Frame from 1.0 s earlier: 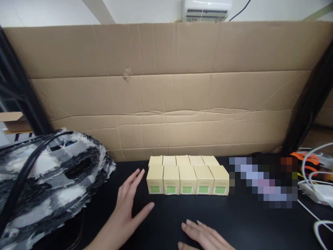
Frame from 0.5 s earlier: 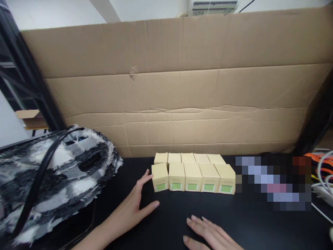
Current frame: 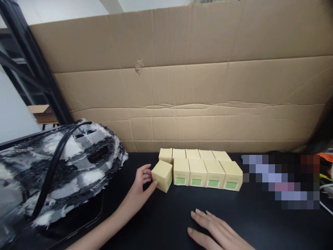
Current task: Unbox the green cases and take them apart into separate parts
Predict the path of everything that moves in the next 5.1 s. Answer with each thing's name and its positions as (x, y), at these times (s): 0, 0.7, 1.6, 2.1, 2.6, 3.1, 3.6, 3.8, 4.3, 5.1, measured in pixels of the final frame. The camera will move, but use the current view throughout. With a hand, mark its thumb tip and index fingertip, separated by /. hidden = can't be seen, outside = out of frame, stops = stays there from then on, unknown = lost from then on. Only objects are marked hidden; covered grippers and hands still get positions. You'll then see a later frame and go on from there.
pale yellow carton with green label: (162, 176) (167, 197) (184, 223) (184, 222) (176, 219) (180, 215) (185, 216) (186, 219) (186, 219) (174, 201)
small green case: hidden hidden hidden hidden hidden hidden hidden hidden (212, 218) (243, 195)
left hand: (158, 182)/(151, 167) (163, 214)/(167, 188) (176, 242)/(181, 201) (173, 238)/(180, 199) (164, 242)/(176, 203) (171, 234)/(173, 200) (178, 227)/(172, 190) (179, 227)/(173, 193) (178, 225)/(169, 189) (163, 192)/(163, 193)

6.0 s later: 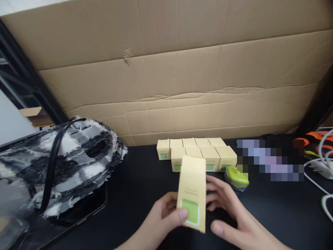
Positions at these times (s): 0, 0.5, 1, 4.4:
pale yellow carton with green label: (192, 197) (185, 203) (186, 204) (177, 210)
left hand: (188, 212)/(191, 198) (195, 224)/(197, 203) (199, 227)/(205, 206) (185, 209)/(181, 191)
right hand: (210, 221)/(205, 180) (205, 216)/(197, 191) (205, 218)/(197, 192) (199, 242)/(186, 219)

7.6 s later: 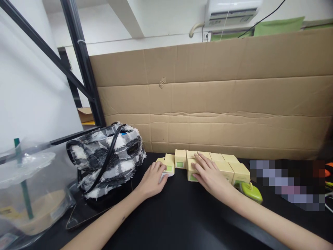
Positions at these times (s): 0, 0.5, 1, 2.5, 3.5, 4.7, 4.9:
pale yellow carton with green label: (194, 170) (204, 210) (207, 218) (207, 216) (194, 193) (189, 188) (187, 186)
small green case: hidden hidden hidden (202, 199) hidden (224, 189) (224, 187)
left hand: (168, 176)/(168, 168) (200, 229)/(187, 177) (207, 236)/(203, 202) (199, 239)/(190, 198) (189, 193)/(187, 180) (181, 179)/(186, 178) (181, 180)/(186, 178)
right hand: (195, 172)/(192, 167) (205, 216)/(200, 188) (209, 230)/(204, 201) (216, 222)/(203, 193) (218, 206)/(209, 185) (230, 201)/(217, 192) (227, 196)/(221, 189)

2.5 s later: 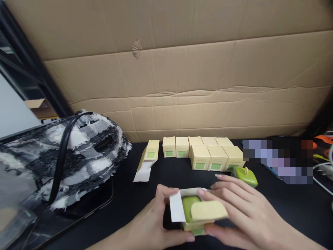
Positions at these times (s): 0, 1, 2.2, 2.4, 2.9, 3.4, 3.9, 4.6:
pale yellow carton with green label: (198, 212) (184, 185) (178, 181) (176, 179) (181, 188) (193, 195) (189, 194) (189, 194)
small green case: (190, 206) hidden (216, 184) (216, 180) (225, 176) stops
left hand: (188, 242)/(177, 197) (176, 193)/(174, 176) (167, 176)/(174, 173) (166, 177)/(173, 172) (183, 206)/(171, 174) (185, 234)/(187, 204) (180, 215)/(191, 200) (181, 213)/(190, 199)
right hand: (208, 225)/(192, 194) (210, 198)/(200, 175) (223, 192)/(208, 184) (219, 187)/(213, 179) (212, 199)/(201, 181) (207, 217)/(196, 194) (212, 222)/(198, 214) (212, 218)/(201, 212)

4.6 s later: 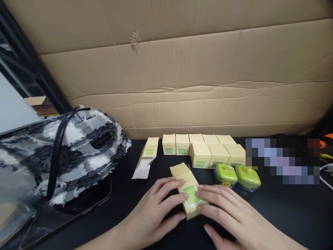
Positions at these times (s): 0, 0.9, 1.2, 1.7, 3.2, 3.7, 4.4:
pale yellow carton with green label: (188, 192) (189, 192) (188, 192) (187, 190) (181, 208) (146, 145) (148, 155)
left hand: (179, 212)/(189, 198) (179, 214)/(191, 196) (178, 215)/(190, 194) (180, 215)/(186, 190) (173, 221)/(186, 213) (135, 155)/(151, 147) (153, 168)/(154, 160)
right hand: (211, 218)/(200, 212) (205, 220)/(210, 233) (207, 227)/(203, 228) (200, 232)/(192, 210) unknown

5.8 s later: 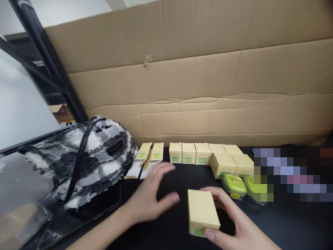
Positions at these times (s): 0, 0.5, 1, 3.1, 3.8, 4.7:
pale yellow carton with green label: (203, 212) (204, 221) (205, 218) (199, 222) (194, 219) (178, 200)
left hand: (173, 194)/(171, 168) outside/(196, 200) outside/(195, 195) (192, 212)/(190, 204) (183, 193)/(189, 215) (172, 181)/(174, 191)
right hand: (208, 230)/(201, 194) (210, 247)/(201, 204) (212, 247)/(204, 201) (203, 208)/(194, 204) (210, 206)/(202, 209) (216, 210)/(208, 185)

